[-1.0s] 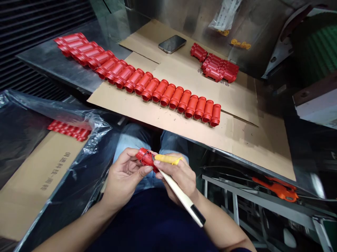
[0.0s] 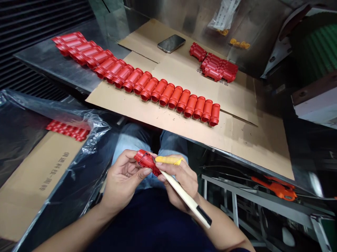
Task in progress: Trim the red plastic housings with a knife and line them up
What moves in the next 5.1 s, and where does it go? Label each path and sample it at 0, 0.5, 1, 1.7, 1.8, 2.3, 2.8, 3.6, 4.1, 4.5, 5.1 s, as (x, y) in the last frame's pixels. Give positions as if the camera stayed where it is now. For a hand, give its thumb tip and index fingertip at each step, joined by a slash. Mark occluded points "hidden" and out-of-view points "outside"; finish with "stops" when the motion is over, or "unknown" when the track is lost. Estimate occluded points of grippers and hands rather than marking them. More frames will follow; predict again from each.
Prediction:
cream utility knife: (184, 196) (182, 197) (206, 161) (189, 191) (189, 192) (188, 192) (191, 187) (185, 195) (184, 164) (192, 194) (191, 198)
red plastic housing: (148, 162) (148, 162) (151, 171) (140, 160) (140, 161) (137, 161) (139, 160) (145, 159) (144, 158) (142, 159) (141, 161)
left hand: (152, 168)/(145, 160) (155, 171)/(144, 160) (148, 162)/(155, 151) (146, 161)/(145, 153) (146, 162)/(145, 153) (143, 162)/(143, 154) (143, 161)/(143, 152) (149, 158)/(144, 144) (151, 166)/(141, 145) (144, 159)/(139, 141) (143, 159)/(142, 140)
right hand: (160, 177)/(156, 166) (158, 176)/(154, 166) (174, 154)/(172, 154) (163, 177)/(159, 167) (161, 178)/(157, 168) (161, 178)/(157, 168) (163, 177)/(160, 170) (163, 172)/(157, 166) (176, 176)/(167, 177) (165, 180)/(159, 170) (164, 184)/(156, 175)

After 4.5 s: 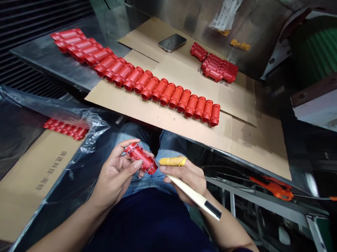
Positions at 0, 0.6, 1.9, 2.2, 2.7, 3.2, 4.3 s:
cream utility knife: (193, 195) (191, 198) (204, 193) (189, 191) (190, 191) (194, 196) (169, 203)
red plastic housing: (142, 159) (141, 161) (151, 167) (152, 168) (153, 170) (152, 168) (152, 164)
left hand: (144, 159)/(139, 141) (143, 159)/(142, 140) (149, 167)/(151, 153) (153, 172)/(149, 157) (155, 173)/(151, 158) (154, 171)/(148, 157) (153, 167)/(147, 162)
right hand: (165, 180)/(160, 170) (164, 184)/(157, 175) (175, 203)/(170, 198) (165, 176)/(159, 167) (164, 176)/(158, 167) (167, 176)/(160, 168) (159, 176)/(149, 168)

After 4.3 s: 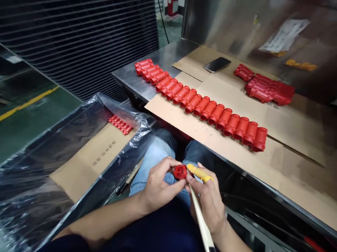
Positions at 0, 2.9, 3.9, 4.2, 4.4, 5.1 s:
cream utility knife: (201, 220) outside outside (245, 183) (224, 180) (215, 213)
red plastic housing: (180, 172) (269, 150) stops
red plastic housing: (245, 71) (245, 71) (259, 131) (206, 171) (197, 172) (193, 166)
smartphone: (217, 65) hidden (211, 68) stops
right hand: (191, 187)/(186, 176) (310, 167)/(296, 164) (315, 181)/(277, 180) (217, 172)/(215, 179) (203, 174)/(206, 180) (192, 185)/(190, 187)

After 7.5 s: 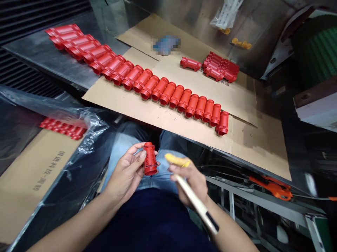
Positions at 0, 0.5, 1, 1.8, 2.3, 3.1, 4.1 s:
cream utility knife: (195, 201) (188, 201) (190, 202) (191, 202) (192, 201) (191, 205) (186, 198)
red plastic housing: (150, 159) (144, 157) (144, 158) (144, 159) (143, 159) (149, 161) (151, 163)
left hand: (151, 151)/(148, 145) (147, 157)/(136, 150) (145, 158)/(137, 152) (143, 161)/(135, 153) (142, 158)/(135, 151) (149, 156)/(143, 150) (152, 167)/(147, 159)
right hand: (173, 173)/(169, 168) (166, 178)/(161, 169) (166, 179)/(162, 170) (166, 181)/(162, 171) (166, 180)/(164, 171) (166, 179)/(161, 175) (163, 177)/(160, 168)

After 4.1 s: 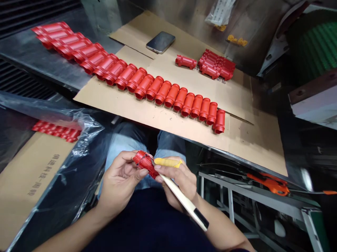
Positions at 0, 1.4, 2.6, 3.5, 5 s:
cream utility knife: (182, 199) (183, 202) (194, 208) (182, 213) (187, 240)
left hand: (148, 168)/(142, 160) (149, 170)/(143, 164) (140, 161)/(133, 155) (150, 157)/(161, 154) (152, 156)/(163, 155)
right hand: (159, 178)/(155, 169) (158, 179)/(153, 172) (167, 186)/(162, 179) (150, 202)/(142, 197) (131, 248)/(136, 235)

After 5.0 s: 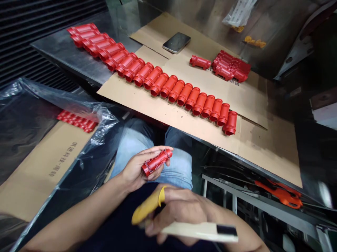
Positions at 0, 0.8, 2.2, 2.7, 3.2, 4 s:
cream utility knife: (195, 232) (195, 193) (199, 194) (199, 192) (200, 206) (198, 198)
red plastic housing: (157, 162) (160, 161) (149, 157) (152, 155) (154, 154) (149, 157)
left hand: (162, 151)/(172, 151) (158, 160)/(154, 153) (157, 161)/(154, 150) unknown
right hand: (143, 230)/(147, 220) (172, 171)/(169, 162) (173, 174)/(169, 165) (173, 173)/(171, 165) (171, 186)/(165, 180) (175, 174)/(171, 164)

